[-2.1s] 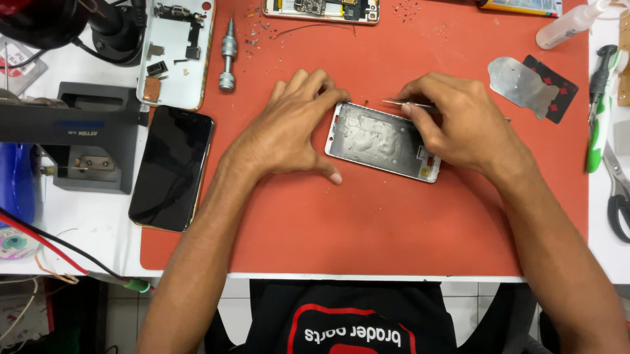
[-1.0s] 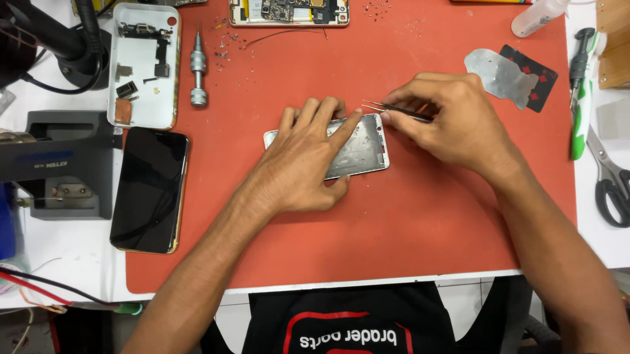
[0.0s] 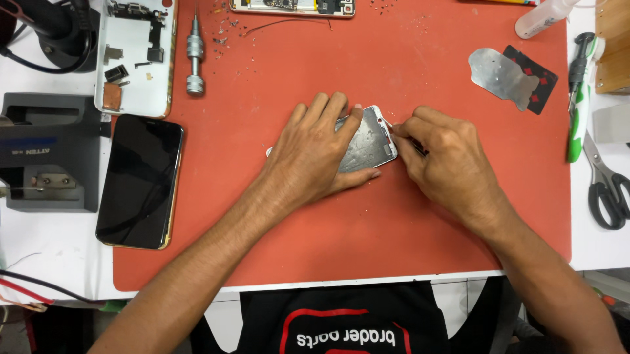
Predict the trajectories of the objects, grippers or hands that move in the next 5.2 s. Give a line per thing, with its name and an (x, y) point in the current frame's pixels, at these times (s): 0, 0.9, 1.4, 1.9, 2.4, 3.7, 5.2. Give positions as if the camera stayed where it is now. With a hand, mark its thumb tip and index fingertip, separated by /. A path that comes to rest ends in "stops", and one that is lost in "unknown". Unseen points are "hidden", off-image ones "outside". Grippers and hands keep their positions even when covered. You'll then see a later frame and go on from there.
right hand: (396, 132)/(393, 136) (395, 134)/(393, 139) (394, 129)/(393, 140) (392, 127)/(391, 135) (394, 131)/(394, 140) (392, 133)/(396, 143) (389, 124)/(390, 120)

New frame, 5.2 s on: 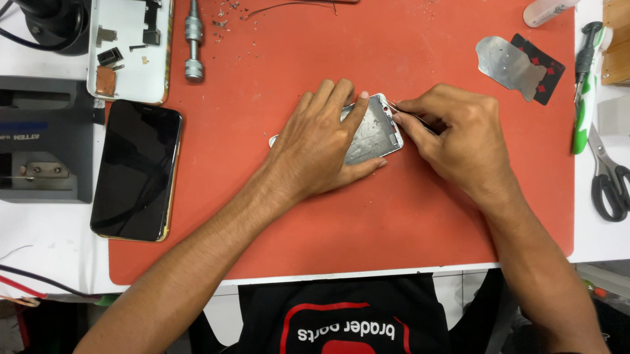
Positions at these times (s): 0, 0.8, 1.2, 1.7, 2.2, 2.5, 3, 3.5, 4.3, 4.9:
metal tweezers: (438, 133) (431, 123) (437, 137) (428, 135) (427, 134) (428, 133) (426, 137) (432, 126) (436, 123) (437, 112)
left hand: (383, 163)/(365, 96) (381, 162)/(364, 97) (381, 161)/(364, 95) (381, 162)/(364, 95) (382, 163)/(364, 96) (382, 163)/(364, 96) (382, 161)/(364, 94) (383, 162)/(365, 94) (383, 161)/(363, 94) (383, 142)/(366, 95)
right hand: (395, 113)/(397, 108) (400, 100)/(400, 106) (398, 111)/(397, 116) (398, 104)/(400, 117) (399, 104)/(403, 116) (402, 104)/(405, 115) (399, 108)/(404, 121) (395, 102)/(396, 113) (392, 107)/(393, 105) (398, 100)/(395, 104)

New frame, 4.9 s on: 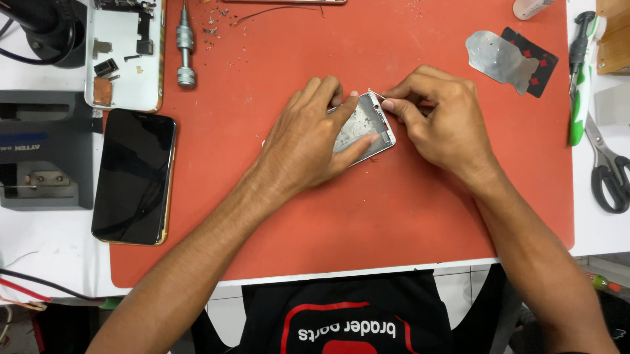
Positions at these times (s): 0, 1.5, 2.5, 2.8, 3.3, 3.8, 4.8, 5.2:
metal tweezers: (428, 109) (433, 122) (436, 137) (438, 140) (435, 131) (441, 133) (434, 126) (440, 127)
left hand: (376, 141)/(357, 95) (353, 120)/(332, 101) (360, 135)/(343, 115) (361, 135)/(344, 117) stops
right hand: (389, 98)/(386, 102) (385, 109)/(390, 105) (395, 103)/(404, 115) (401, 102)/(410, 119) (398, 98)/(407, 111) (400, 107)/(397, 112) stops

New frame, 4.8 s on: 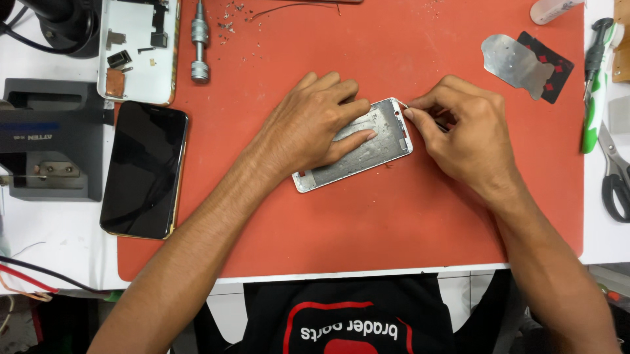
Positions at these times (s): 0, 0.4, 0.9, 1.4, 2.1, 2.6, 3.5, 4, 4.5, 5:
metal tweezers: (448, 129) (454, 130) (457, 118) (446, 111) (464, 104) (462, 107) (449, 105) (436, 125) (474, 100) (460, 116)
left hand: (373, 135)/(360, 116) (374, 136)/(361, 116) (374, 136)/(361, 118) (374, 135)/(360, 118) (374, 135)/(361, 114) (374, 134)/(361, 115) (375, 135)/(360, 117) (374, 108)/(374, 103) (302, 49)/(300, 54) (328, 80)/(306, 60)
right hand: (411, 106)/(409, 111) (410, 109)/(406, 111) (414, 100)/(406, 106) (413, 97)/(403, 102) (403, 104)/(408, 100) (405, 109)/(407, 95) (420, 93)/(407, 103) (399, 113)/(386, 104) (441, 80)/(423, 83) (416, 105)/(415, 103)

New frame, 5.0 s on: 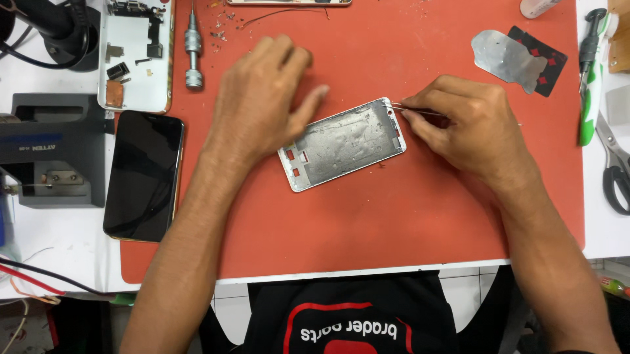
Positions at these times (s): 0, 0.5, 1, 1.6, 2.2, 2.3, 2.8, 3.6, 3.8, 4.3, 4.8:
metal tweezers: (450, 115) (456, 110) (451, 115) (452, 116) (447, 123) (446, 123) (438, 122) (441, 126) (446, 124) (447, 122) (455, 106)
left hand: (318, 85)/(295, 66) (360, 129)/(343, 120) (354, 131)/(345, 121) stops

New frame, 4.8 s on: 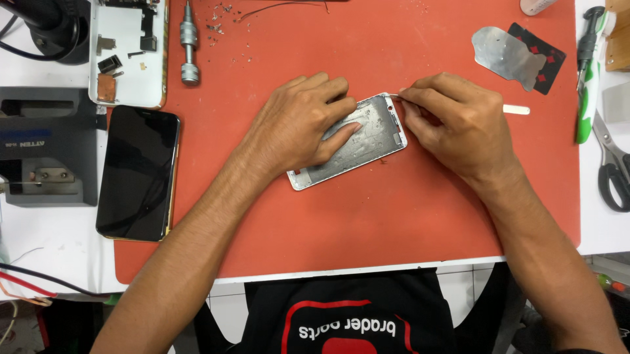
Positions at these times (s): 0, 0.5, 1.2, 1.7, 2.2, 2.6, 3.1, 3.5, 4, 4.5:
metal tweezers: (456, 102) (453, 104) (456, 116) (454, 113) (453, 98) (451, 89) (452, 86) (462, 83) (454, 87) (441, 87)
right hand: (404, 96)/(403, 98) (401, 95)/(401, 102) (416, 93)/(418, 98) (408, 98)/(407, 104) (413, 88)/(402, 98) (412, 84)/(398, 95) (415, 83)/(405, 92) (411, 83)/(400, 87) (404, 85)/(397, 92) (398, 81)/(395, 86)

